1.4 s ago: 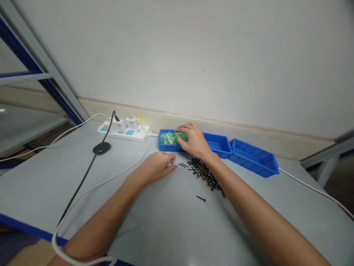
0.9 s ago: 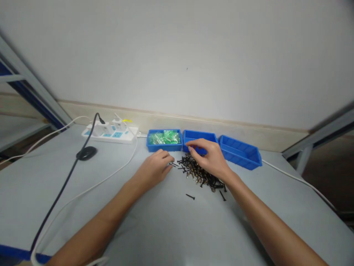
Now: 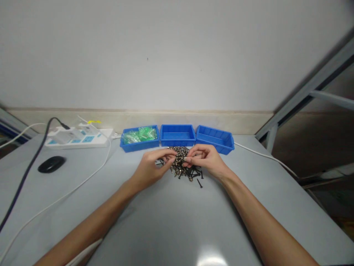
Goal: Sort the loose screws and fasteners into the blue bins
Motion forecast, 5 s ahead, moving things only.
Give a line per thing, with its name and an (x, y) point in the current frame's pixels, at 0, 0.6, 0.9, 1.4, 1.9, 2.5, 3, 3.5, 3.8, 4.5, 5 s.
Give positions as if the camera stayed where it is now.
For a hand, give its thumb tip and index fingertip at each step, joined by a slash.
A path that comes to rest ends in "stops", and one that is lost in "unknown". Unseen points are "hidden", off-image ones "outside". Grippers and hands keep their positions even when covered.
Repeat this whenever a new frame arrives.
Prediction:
black screw: (184, 158) (180, 137) stops
black screw: hidden (150, 163) (153, 162) (158, 157) (164, 161) hidden hidden hidden hidden hidden hidden
black screw: hidden hidden hidden hidden hidden (156, 162) (161, 156) (167, 154) hidden hidden hidden
left hand: (173, 159)/(176, 156) (147, 164)/(151, 163) (147, 162)/(151, 163) (158, 158)/(157, 155) (164, 163)/(159, 156) (150, 162)/(151, 165) (161, 158)/(160, 156) (165, 159)/(162, 152) (159, 157)/(159, 159) (162, 161)/(163, 164) (165, 163)/(167, 164)
right hand: (185, 160)/(188, 157) (189, 130)/(190, 131) (188, 142)/(188, 143) (171, 159)/(170, 152) (168, 163)/(167, 158) (183, 145)/(182, 140) (174, 157)/(172, 150) (170, 152)/(171, 149) (177, 147)/(178, 137) (206, 187)/(204, 179) (194, 174)/(184, 165)

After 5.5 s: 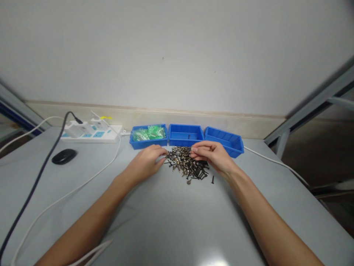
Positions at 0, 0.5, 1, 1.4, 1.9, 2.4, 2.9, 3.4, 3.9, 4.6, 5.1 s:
black screw: hidden (165, 158) (169, 153) (179, 159) hidden hidden hidden hidden hidden hidden hidden
black screw: hidden hidden hidden hidden hidden (168, 159) (165, 154) (175, 155) (178, 157) hidden hidden
left hand: (165, 158)/(168, 156) (161, 158)/(166, 158) (170, 156)/(170, 153) (178, 162)/(177, 157) (168, 161)/(170, 158) (164, 160)/(169, 160) (165, 154)/(167, 154) (174, 158)/(172, 152) (175, 159)/(173, 149) (162, 160)/(168, 161) (165, 161)/(168, 161)
right hand: (193, 149)/(192, 147) (192, 148)/(190, 146) (185, 157)/(184, 151) (183, 162)/(181, 156) (191, 141)/(189, 134) (192, 145)/(189, 141) (192, 147)/(189, 144) (180, 159)/(180, 156) (182, 154)/(181, 152) (193, 146)/(192, 141) (194, 146)/(192, 142)

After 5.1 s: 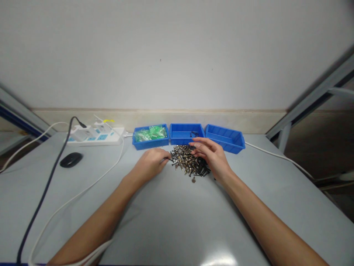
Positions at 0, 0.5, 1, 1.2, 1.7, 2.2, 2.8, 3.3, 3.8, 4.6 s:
black screw: hidden (168, 156) (168, 151) (172, 153) (179, 158) hidden hidden hidden hidden hidden
black screw: hidden hidden hidden hidden hidden hidden (171, 154) (180, 157) hidden hidden
left hand: (168, 160)/(171, 160) (165, 158)/(172, 155) (169, 155)/(171, 149) (174, 155)/(171, 147) (178, 160)/(173, 150) (169, 160)/(173, 156) (167, 157)/(172, 157) (180, 157)/(175, 152) (171, 159)/(175, 159) (172, 154)/(176, 150)
right hand: (195, 144)/(193, 140) (194, 145)/(192, 141) (193, 146)/(190, 142) (188, 152)/(186, 146) (182, 162)/(179, 157) (188, 141)/(190, 129) (193, 146)/(191, 139) (182, 160)/(180, 157) (189, 144)/(190, 131) (192, 148)/(189, 143)

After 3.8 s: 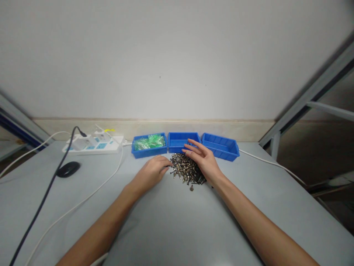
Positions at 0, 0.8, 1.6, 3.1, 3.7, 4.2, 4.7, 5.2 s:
black screw: hidden hidden hidden hidden hidden (170, 167) (169, 161) (178, 163)
left hand: (170, 168)/(173, 167) (170, 162)/(174, 158) (170, 166)/(173, 161) (175, 163)/(171, 159) (172, 169)/(175, 164) (169, 168)/(170, 170) (169, 163)/(168, 158) (175, 166)/(174, 162)
right hand: (186, 152)/(188, 140) (189, 157)/(187, 151) (186, 152)/(186, 146) (184, 162)/(182, 156) (185, 153)/(183, 151) (189, 155)/(186, 152) (186, 161)/(183, 157) (181, 162)/(180, 160)

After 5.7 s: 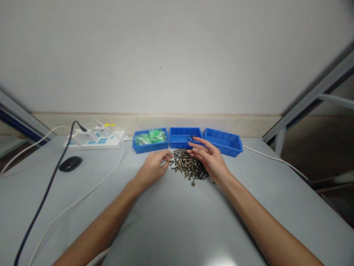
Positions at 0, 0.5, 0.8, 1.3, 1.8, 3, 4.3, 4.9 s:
black screw: (170, 161) (179, 159) (180, 160) hidden hidden hidden hidden hidden
black screw: hidden hidden hidden (171, 163) (179, 159) hidden hidden hidden
left hand: (167, 163)/(173, 159) (178, 159)/(178, 153) (180, 161)/(180, 155) (169, 163)/(169, 164) (176, 160)/(175, 159) (168, 156)/(169, 158) (173, 156)/(173, 155) (172, 164)/(176, 163)
right hand: (193, 149)/(193, 139) (182, 164)/(179, 158) (183, 162)/(181, 158) (190, 149)/(188, 142) (182, 163)/(180, 156) (188, 155)/(186, 148) (185, 158)/(182, 151) (189, 147)/(190, 135)

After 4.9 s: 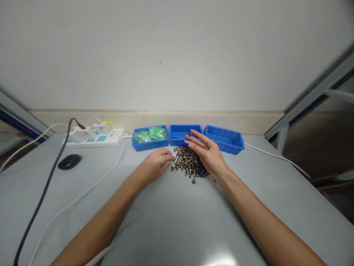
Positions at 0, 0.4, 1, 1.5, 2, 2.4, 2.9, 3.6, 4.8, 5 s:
black screw: hidden (174, 161) (180, 158) hidden hidden hidden hidden hidden hidden hidden
black screw: hidden hidden hidden hidden hidden (175, 154) (181, 159) hidden hidden hidden
left hand: (172, 161)/(176, 161) (172, 160)/(172, 162) (179, 159)/(177, 153) (175, 164)/(175, 166) (174, 161)/(178, 161) (174, 158)/(178, 155) (181, 161)/(179, 149) (175, 157)/(175, 158) (176, 162)/(180, 161) (174, 162)/(178, 162)
right hand: (189, 145)/(190, 132) (192, 148)/(191, 139) (183, 159)/(182, 156) (193, 144)/(195, 132) (189, 151)/(187, 143) (190, 151)/(188, 145) (183, 159)/(182, 158) (200, 142)/(198, 138) (193, 143)/(191, 138) (194, 144)/(192, 138)

